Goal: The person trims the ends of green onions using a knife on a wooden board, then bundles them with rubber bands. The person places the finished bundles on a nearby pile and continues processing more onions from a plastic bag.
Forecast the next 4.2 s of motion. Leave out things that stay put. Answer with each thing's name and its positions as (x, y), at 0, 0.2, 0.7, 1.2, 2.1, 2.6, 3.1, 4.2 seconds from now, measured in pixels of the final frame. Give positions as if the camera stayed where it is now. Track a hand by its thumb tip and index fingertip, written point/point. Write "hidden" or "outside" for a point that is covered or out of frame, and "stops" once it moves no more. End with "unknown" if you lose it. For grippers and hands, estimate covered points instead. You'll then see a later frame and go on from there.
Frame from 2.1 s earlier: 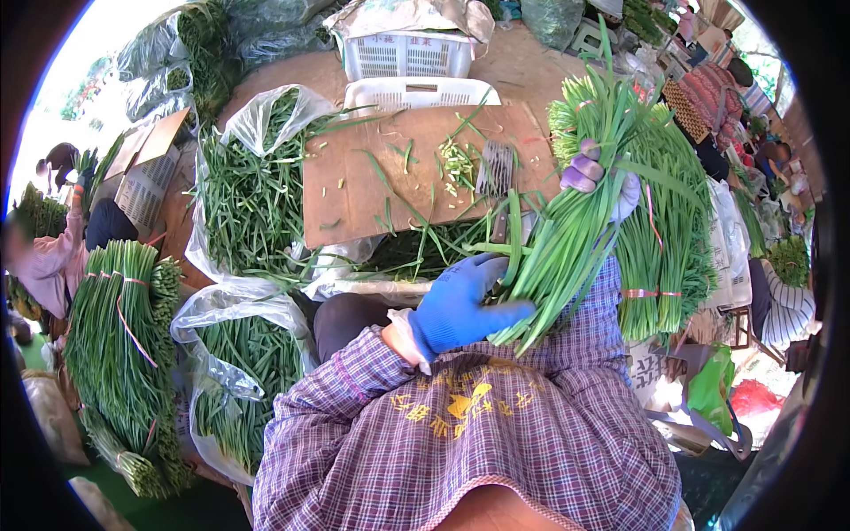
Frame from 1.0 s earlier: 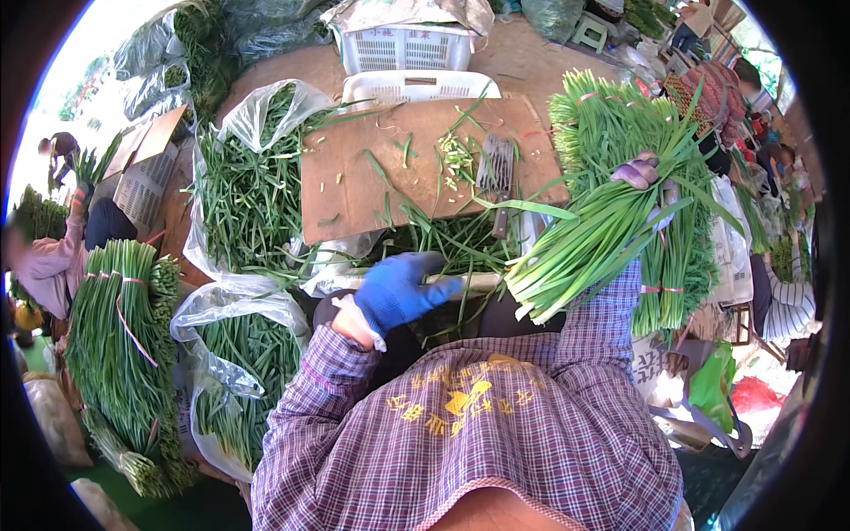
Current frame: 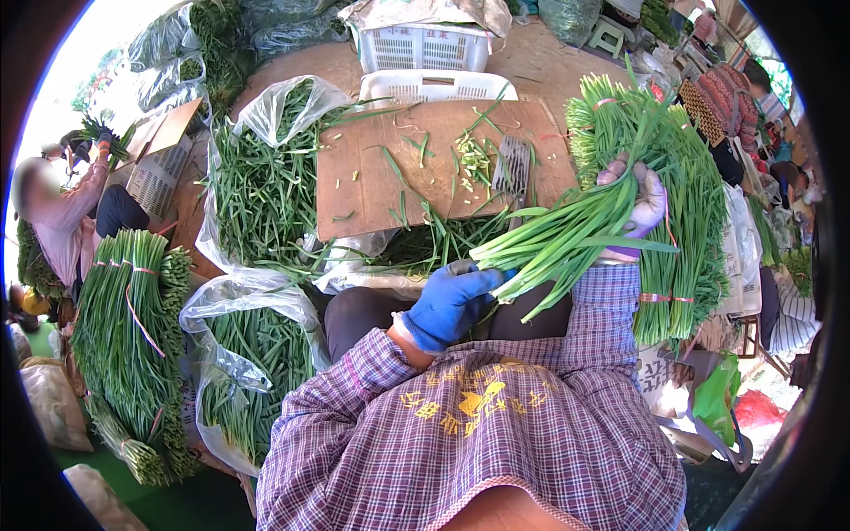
bunch of trimmed green onions: (591, 220) (602, 215) (595, 215) (579, 212) (586, 216) (587, 215) (585, 214) (572, 210)
left hand: (494, 275)/(508, 260) (466, 270)/(475, 264) (484, 279)/(491, 255) (483, 266)/(491, 260) (507, 299)/(504, 287) (485, 275)/(498, 264) (491, 280)/(505, 275) (492, 279)/(508, 262)
right hand: (648, 170)/(628, 160) (666, 178)/(649, 167) (660, 179)/(642, 172) (632, 171)/(622, 165) (649, 171)/(633, 158) (643, 173)/(630, 162) (639, 175)/(625, 163) (611, 174)/(604, 164)

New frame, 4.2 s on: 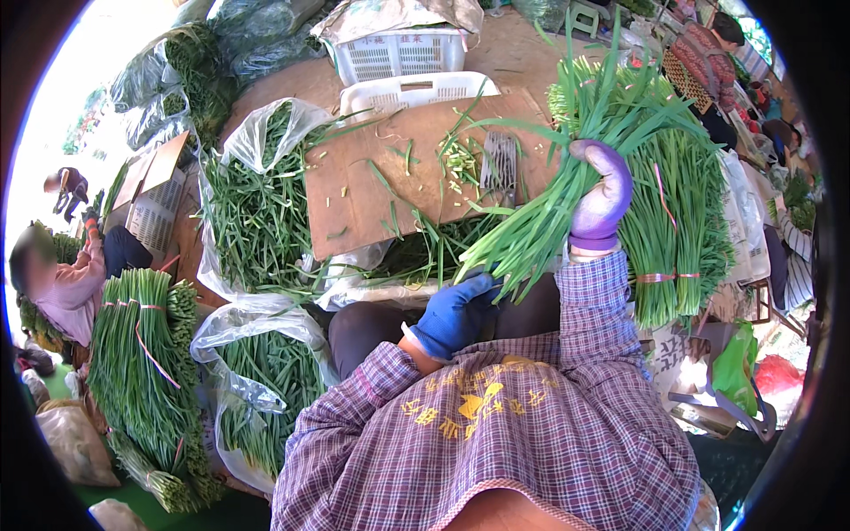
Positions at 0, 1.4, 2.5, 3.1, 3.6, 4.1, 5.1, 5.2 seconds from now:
bunch of trimmed green onions: (558, 202) (581, 206) (580, 190) (605, 205) (597, 210) (600, 210) (586, 217) (590, 215)
left hand: (486, 280)/(501, 261) (468, 282)/(491, 270) (503, 279)/(510, 280) (414, 251)/(433, 261) (484, 282)/(511, 286) (470, 288)/(488, 309) (508, 308)/(514, 316) (508, 312)/(513, 320)
right hand: (594, 160)/(585, 149) (647, 157)/(630, 149) (624, 162)/(612, 151) (666, 171)/(656, 160) (662, 171)/(646, 162) (663, 168)/(648, 159) (652, 172)/(636, 162) (654, 173)/(638, 162)

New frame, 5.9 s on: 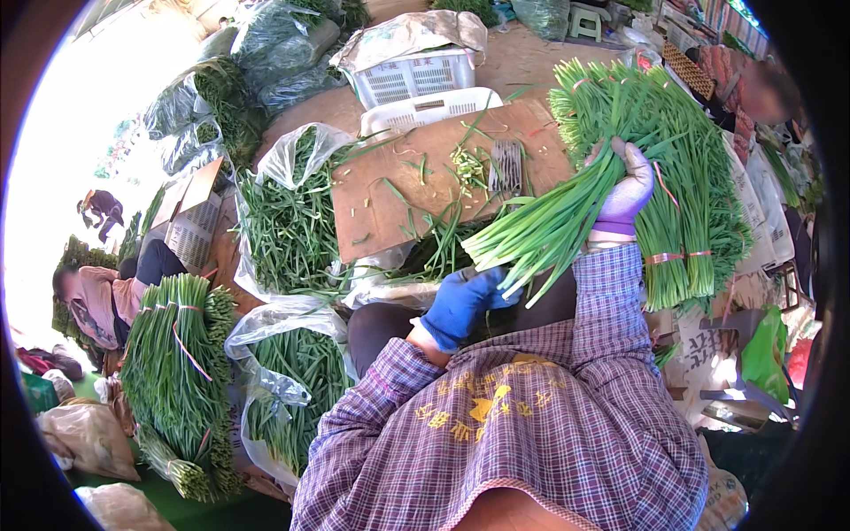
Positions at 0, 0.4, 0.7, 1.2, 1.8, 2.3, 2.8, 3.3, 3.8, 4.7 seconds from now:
bunch of trimmed green onions: (575, 202) (573, 209) (571, 201) (537, 190) (437, 318) (456, 287) (507, 291) (633, 242) (549, 320) (693, 409)
left hand: (495, 273)/(507, 270) (495, 275)/(496, 255) (488, 271)/(498, 263) (479, 249)/(528, 304) (444, 279)/(486, 277) (440, 284)/(479, 278) (509, 287)/(516, 285) (457, 237)/(474, 227) (541, 274)/(554, 255) (597, 335)/(609, 320)
right hand: (635, 147)/(617, 138) (632, 144)/(614, 140) (633, 144)/(617, 137) (539, 231)/(526, 215) (535, 267)/(508, 266) (575, 243)/(537, 233) (539, 239)/(490, 237) (644, 225)/(627, 235) (556, 340)/(537, 335) (696, 403)/(704, 386)

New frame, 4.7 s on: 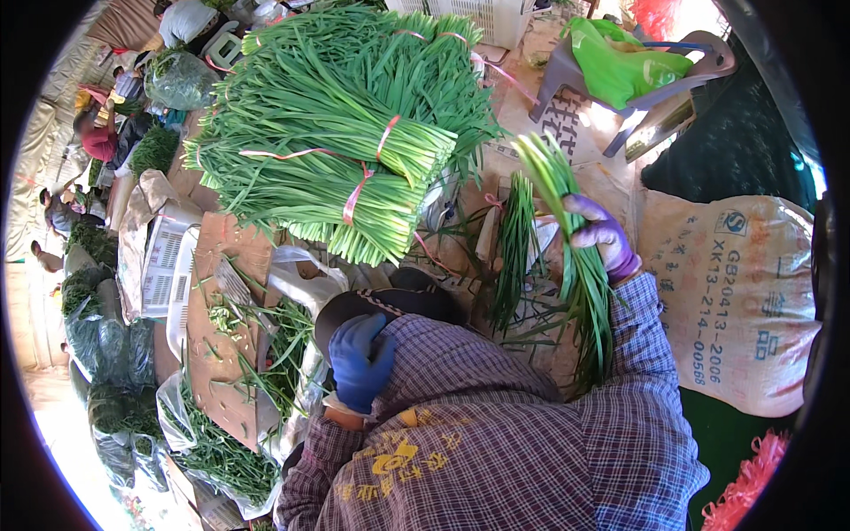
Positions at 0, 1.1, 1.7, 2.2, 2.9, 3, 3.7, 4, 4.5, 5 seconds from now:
bunch of untrimmed green onions: hidden hidden outside outside outside outside (340, 526) (347, 529) (355, 518) (360, 511)
left hand: (389, 337)/(380, 317) (337, 335)/(336, 323) outside outside outside outside outside outside outside outside
right hand: (578, 242)/(565, 218) (463, 252)/(452, 244) (335, 394)/(334, 395) (329, 426)/(327, 428) (334, 425)/(333, 427) (336, 425)/(335, 427) (347, 431)/(347, 429) (349, 428)/(354, 424) (352, 422)/(360, 418) (353, 421)/(357, 415)

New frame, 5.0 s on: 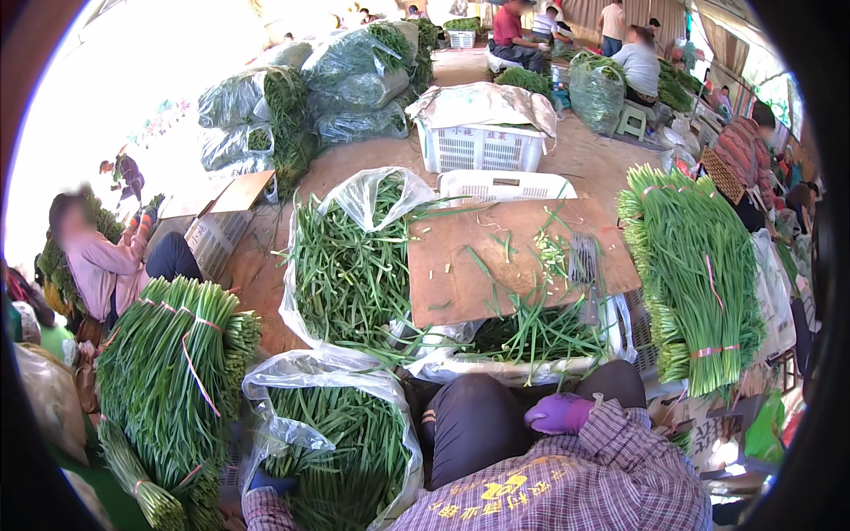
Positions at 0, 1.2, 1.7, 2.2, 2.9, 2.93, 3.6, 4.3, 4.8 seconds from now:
bunch of untrimmed green onions: (325, 438) (350, 449) (436, 354) (506, 345) (594, 262) (594, 250) (506, 265) (514, 276) (514, 276)
loose green onion stalk: hidden hidden (364, 441) (364, 441) (364, 441) (364, 441) (364, 441) (364, 441) (386, 421)
left hand: (292, 479)/(263, 457) (343, 461)/(371, 446) (496, 397)/(492, 375) (542, 361)/(550, 355) (621, 287)/(617, 282) (622, 281)/(619, 272) (530, 291)/(487, 284) (351, 407)/(339, 423) (390, 413)/(405, 416)
right hand: (536, 425)/(532, 424) (408, 410)/(394, 411) (508, 362)/(469, 347) (552, 351)/(528, 342) (625, 287)/(601, 287) (624, 281)/(599, 282) (545, 289)/(540, 279) (654, 301)/(647, 294) (636, 316)/(627, 310)

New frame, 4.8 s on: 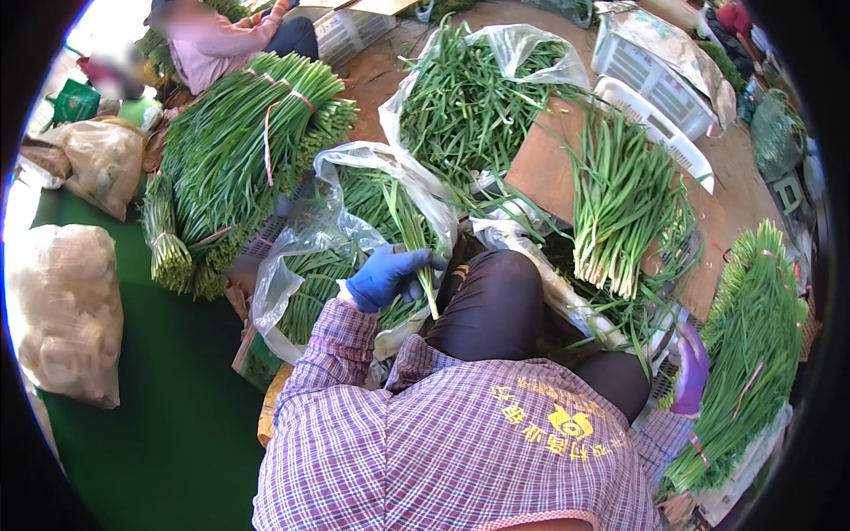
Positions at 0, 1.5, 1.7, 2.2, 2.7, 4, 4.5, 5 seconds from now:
bunch of untrimmed green onions: (616, 206) (610, 220) (612, 222) (613, 227) (614, 224) (538, 147) (549, 175) (560, 191)
left hand: (426, 253)/(438, 265) (598, 265)/(579, 260) (596, 235)/(586, 244) (597, 263)/(594, 249) (607, 254)/(607, 242) (598, 219)/(597, 208) (576, 200)/(588, 215) (582, 241)/(580, 258)
right hand: (683, 340)/(681, 327) (618, 256)/(616, 239) (627, 260)/(625, 243) (611, 267)/(605, 249) (621, 250)/(615, 230) (590, 186)/(586, 178) (606, 188)/(606, 179) (673, 298)/(673, 291)

